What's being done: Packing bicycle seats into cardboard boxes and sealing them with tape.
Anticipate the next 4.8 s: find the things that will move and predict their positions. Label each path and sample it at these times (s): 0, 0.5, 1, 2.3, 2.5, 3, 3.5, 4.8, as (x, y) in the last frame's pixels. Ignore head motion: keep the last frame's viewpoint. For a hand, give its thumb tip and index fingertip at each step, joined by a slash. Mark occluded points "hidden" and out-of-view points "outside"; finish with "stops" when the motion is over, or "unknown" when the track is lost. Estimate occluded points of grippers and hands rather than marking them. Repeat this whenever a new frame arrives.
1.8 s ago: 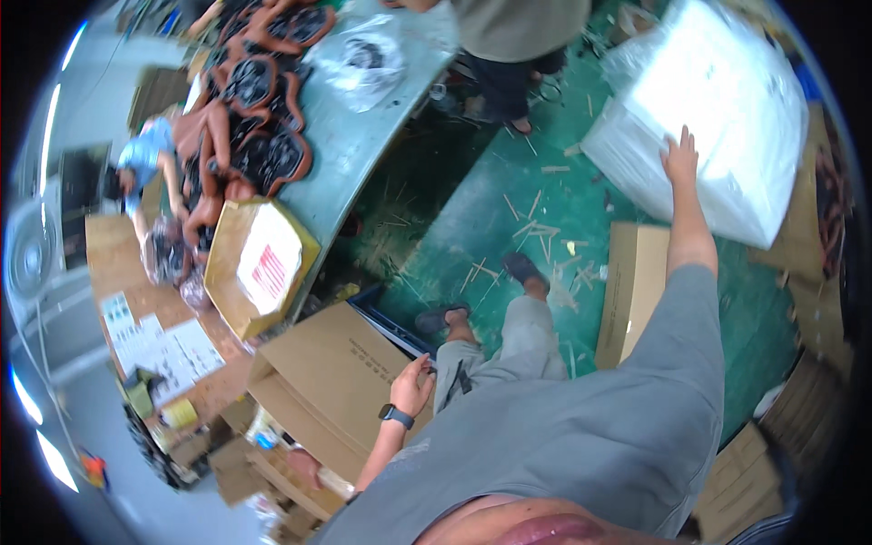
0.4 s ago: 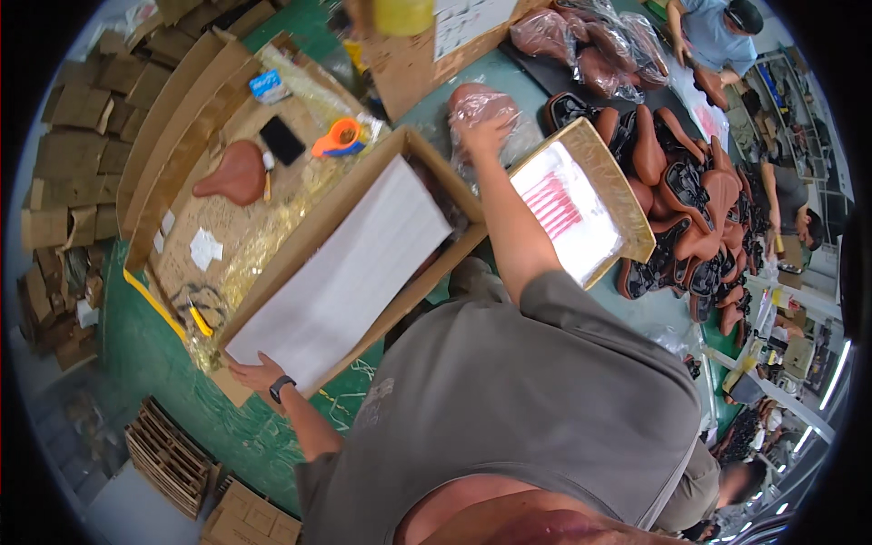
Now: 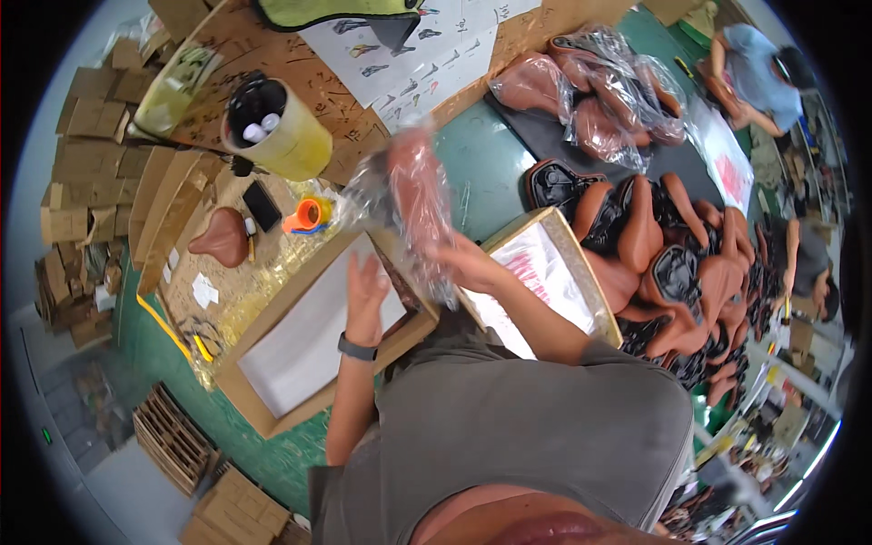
bagged brown bicycle seat: (416, 191) (331, 331) (283, 368) (279, 353) stops
bagged brown bicycle seat: (531, 84) (538, 90) (415, 272) hidden hidden hidden hidden hidden
bagged brown bicycle seat: hidden hidden hidden (637, 93) (610, 115) (445, 262) (327, 337) (304, 330)
bagged brown bicycle seat: (606, 132) (606, 132) (606, 132) (606, 132) (604, 136) (598, 144) (571, 139) (344, 312)
left hand: (380, 279)/(365, 254) (390, 347)/(389, 323) (277, 385)/(270, 375) (379, 268)/(362, 233) (479, 190)/(470, 139) (464, 316)/(467, 283) (304, 367)/(297, 356) (360, 331)/(342, 303)
right hand: (437, 242)/(424, 222) (542, 117)/(566, 100) (448, 311)/(446, 278) (623, 109)/(637, 90) (628, 132)/(641, 106) (623, 139)/(615, 111) (598, 170)/(600, 147) (613, 64)/(622, 38)

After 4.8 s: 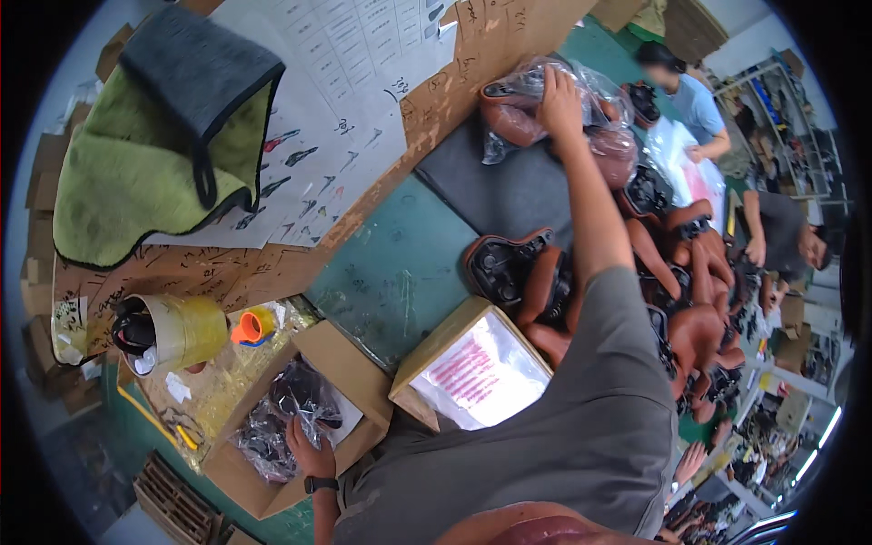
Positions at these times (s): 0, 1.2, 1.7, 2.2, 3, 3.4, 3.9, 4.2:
cardboard box: (297, 420) (299, 428) (302, 428) (275, 435) (285, 439) (291, 434) (311, 462) (313, 470)
orange and blue tape dispenser: (253, 327) (253, 327) (253, 327) (253, 327) (253, 327) (253, 327) (238, 366) (283, 419)
bagged brown bicycle seat: (529, 104) (268, 436) (268, 436) (268, 436) hidden hidden hidden hidden
bagged brown bicycle seat: (609, 153) (395, 351) hidden hidden hidden hidden hidden hidden
left hand: (321, 441)/(297, 420) (215, 474)/(206, 480) (254, 453)/(242, 464) (267, 474)/(230, 461) (301, 455)/(284, 444) (284, 446)/(255, 409) (310, 471)/(277, 443) (321, 479)/(284, 457)
right hand: (542, 105)/(548, 71) (359, 384)/(372, 363) (322, 377)/(327, 344) (322, 421)/(296, 385) (301, 446)/(271, 421) (297, 439)/(276, 418) (247, 383)/(240, 367) (263, 423)/(271, 415)

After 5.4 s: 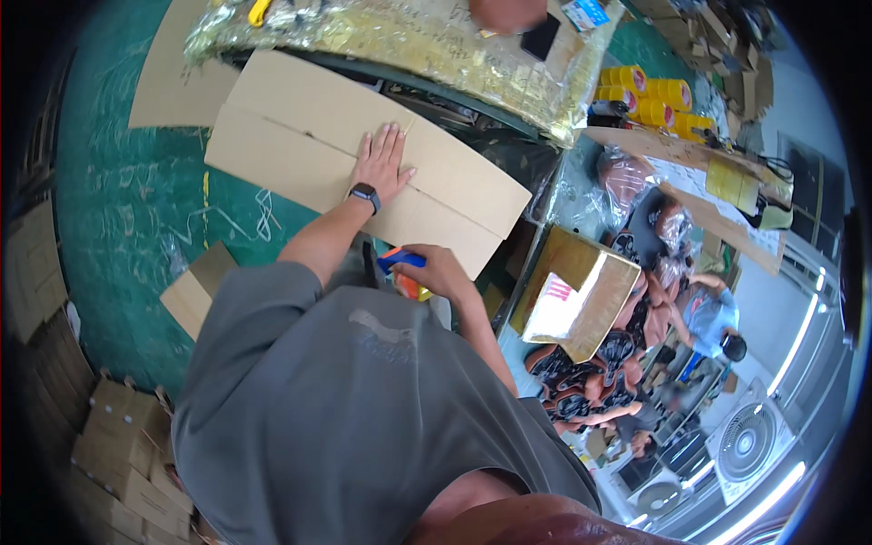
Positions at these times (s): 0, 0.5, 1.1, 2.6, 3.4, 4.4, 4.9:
cardboard box: (368, 163) (315, 189) (342, 154) (378, 175) (383, 158) stops
orange and blue tape dispenser: (405, 268) (373, 231) (271, 123) (545, 210) (560, 89) stops
white sticker label: hidden hidden hidden hidden outside (548, 236) (603, 271)
left hand: (413, 166)/(399, 131) (314, 233)/(340, 203) (237, 96)/(238, 95) (474, 189)/(458, 157) outside (538, 244)/(536, 243) (589, 281)/(584, 274)
right hand: (399, 266)/(404, 253) (386, 267)/(368, 240) (268, 135)/(267, 116) (542, 215)/(555, 202) (464, 281)/(476, 267) (554, 259)/(549, 259) (584, 290)/(581, 294)

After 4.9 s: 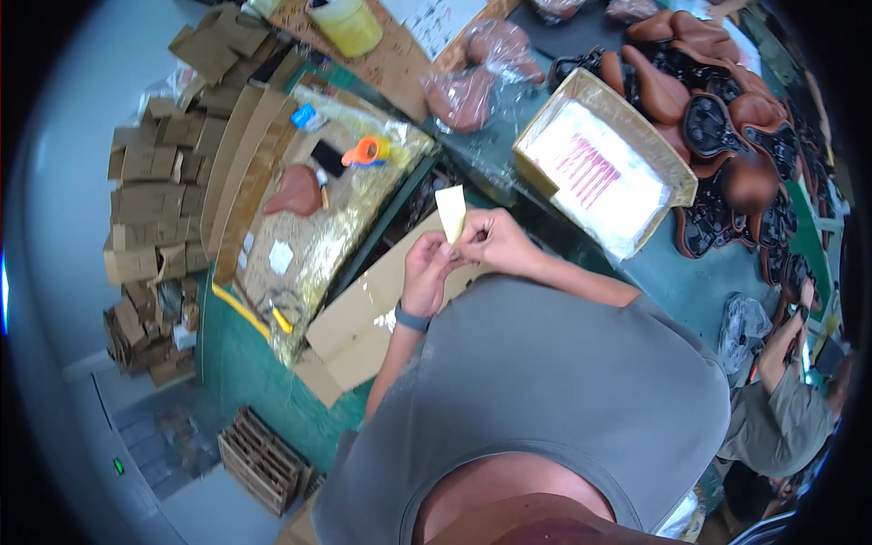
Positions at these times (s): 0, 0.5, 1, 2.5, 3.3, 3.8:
cardboard box: (381, 307) (381, 307) (381, 307) (381, 307) (381, 307) (421, 303)
white sticker label: (451, 213) (467, 255) (492, 248) hidden hidden hidden
yellow label backing paper: hidden (485, 252) (519, 253) (498, 182) hidden hidden
left hand: (446, 242)/(449, 237) (456, 270)/(456, 266) (472, 248)/(477, 241) (474, 322)/(461, 306) (449, 315)/(443, 307) (318, 342)/(323, 353)
right hand: (458, 248)/(466, 250) (493, 242)/(501, 238) (494, 234)/(489, 240) (501, 180)/(493, 174) (493, 185)/(497, 182) (448, 227)/(453, 231)

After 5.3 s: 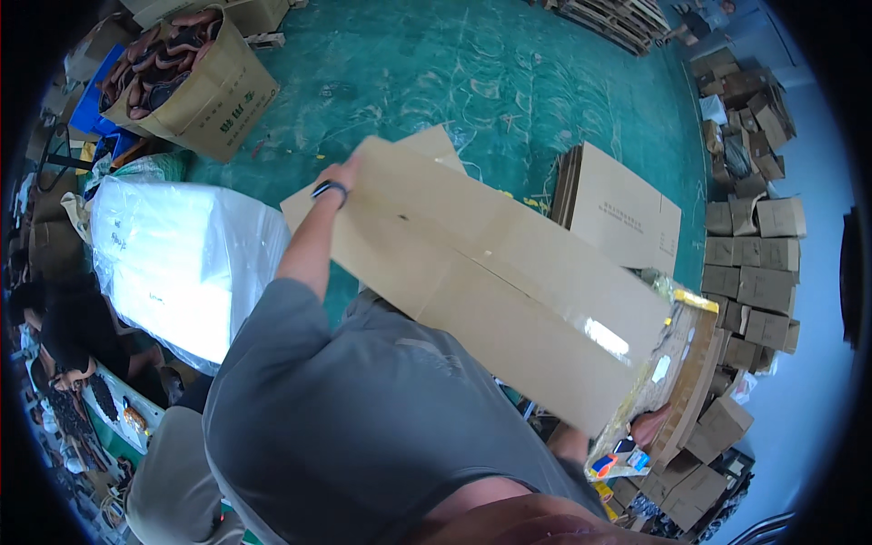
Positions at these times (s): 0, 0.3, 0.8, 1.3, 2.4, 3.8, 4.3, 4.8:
cardboard box: (484, 272) (415, 175) (385, 161) (425, 154) (371, 136) stops
cardboard box: (624, 218) (624, 218) (624, 218) (624, 218) (637, 219) (676, 416) (581, 434) (597, 459)
left hand: (359, 155)/(341, 167) (242, 190)/(246, 218) (267, 213)/(254, 213) (345, 141)/(338, 121) (576, 236)/(563, 241) (608, 311)/(598, 300) (615, 280)/(601, 265) (593, 310)/(617, 294)
right hand: (505, 211)/(503, 226) (510, 123)/(509, 147) (471, 181)/(474, 196) (496, 347)/(488, 352) (484, 345)/(474, 342) (586, 479)/(601, 463) (530, 509)/(533, 497) (575, 513)/(571, 510)

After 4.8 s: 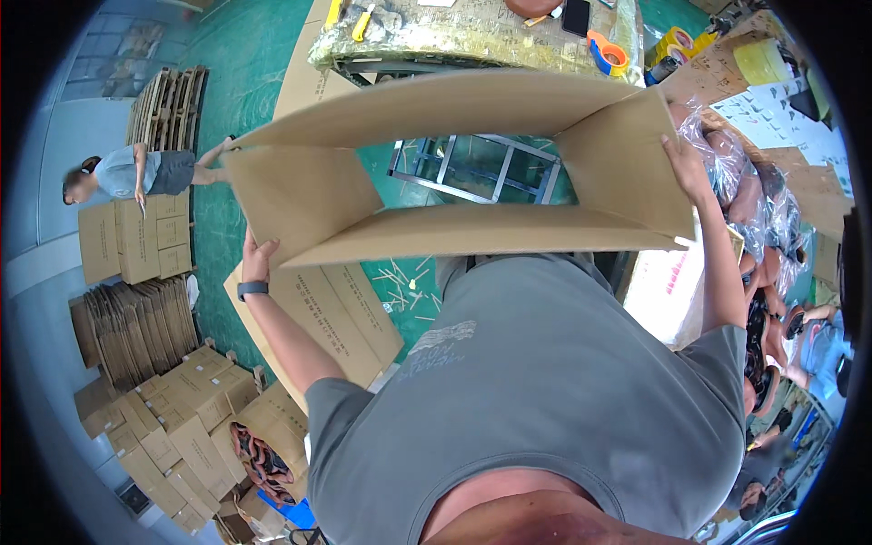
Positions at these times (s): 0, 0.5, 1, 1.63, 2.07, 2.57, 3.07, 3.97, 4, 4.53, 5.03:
cardboard box: (456, 170) (469, 138) (456, 105) (493, 114) (459, 109) (441, 116) (487, 133) (429, 123) (429, 123) (446, 103) (531, 113)
orange and blue tape dispenser: (608, 54) (608, 54) (608, 54) (604, 49) (510, 63) (489, 204) (516, 228) (415, 137) (396, 137) (441, 123) (604, 133)
left hand: (277, 237)/(262, 211) (365, 246)/(375, 199) (369, 149)/(370, 124) (448, 130)/(452, 81) (464, 132)/(468, 78) (453, 129)/(457, 79) (462, 125)/(468, 79) (303, 150)/(303, 144) (298, 153)/(299, 148) (344, 117)/(338, 144) (541, 113)/(501, 92)
right hand: (656, 139)/(658, 139) (581, 166)/(602, 150) (500, 71)/(497, 56) (598, 54)/(600, 49) (489, 44)/(498, 50) (484, 190)/(500, 185) (508, 221)/(519, 213) (431, 151)/(409, 136) (413, 149)/(395, 136) (447, 138)/(438, 122) (623, 146)/(613, 135)

